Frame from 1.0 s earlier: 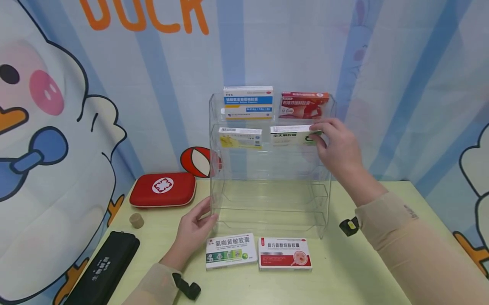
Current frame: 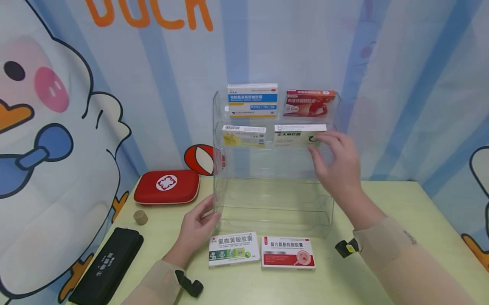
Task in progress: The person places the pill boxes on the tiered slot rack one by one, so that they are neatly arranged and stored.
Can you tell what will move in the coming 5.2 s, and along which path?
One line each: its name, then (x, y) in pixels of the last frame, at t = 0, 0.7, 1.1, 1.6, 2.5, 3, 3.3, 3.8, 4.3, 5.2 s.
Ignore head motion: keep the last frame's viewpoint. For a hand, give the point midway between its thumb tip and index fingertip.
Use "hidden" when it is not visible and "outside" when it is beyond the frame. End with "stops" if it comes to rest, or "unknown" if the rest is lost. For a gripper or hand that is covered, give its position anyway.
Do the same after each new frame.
red and white capsule box: (288, 252) (288, 252) (288, 252) (288, 252) (290, 254) (292, 256) (292, 256) (292, 249) (291, 220) (269, 167)
right hand: (306, 143) (286, 202) (283, 222) (290, 234) (295, 241) (298, 243) (299, 242) (301, 239) (304, 214) (285, 168)

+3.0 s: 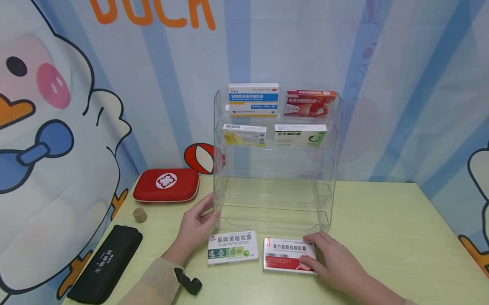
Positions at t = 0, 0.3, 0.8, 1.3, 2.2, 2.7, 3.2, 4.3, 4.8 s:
red and white capsule box: (290, 256) (291, 255) (291, 248) (290, 219) (269, 167) (257, 155) (253, 160) stops
right hand: (297, 242) (298, 242) (300, 239) (303, 214) (285, 167) (272, 155) (265, 160) (261, 163) (260, 175)

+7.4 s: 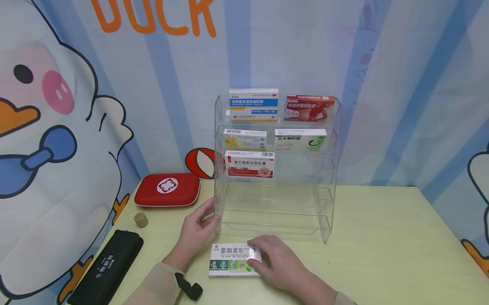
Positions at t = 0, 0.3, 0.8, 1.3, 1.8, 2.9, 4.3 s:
white capsule box with green picture strip: (235, 259) (238, 258) (256, 233) (284, 202) (306, 166) (303, 158) (298, 168)
right hand: (247, 245) (250, 243) (269, 224) (299, 199) (324, 170) (317, 156) (311, 166)

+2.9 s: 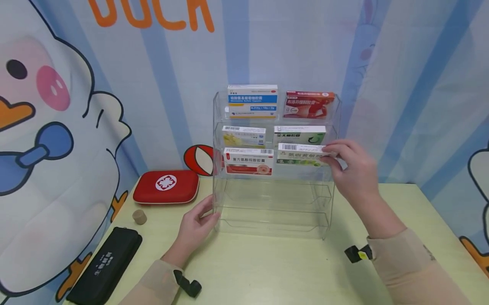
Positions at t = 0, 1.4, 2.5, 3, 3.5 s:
white capsule box with green picture strip: (303, 155) (297, 165) stops
left hand: (220, 199) (220, 200) (232, 213) (248, 234) (250, 235)
right hand: (316, 153) (310, 164) (297, 220) (292, 233) (288, 232)

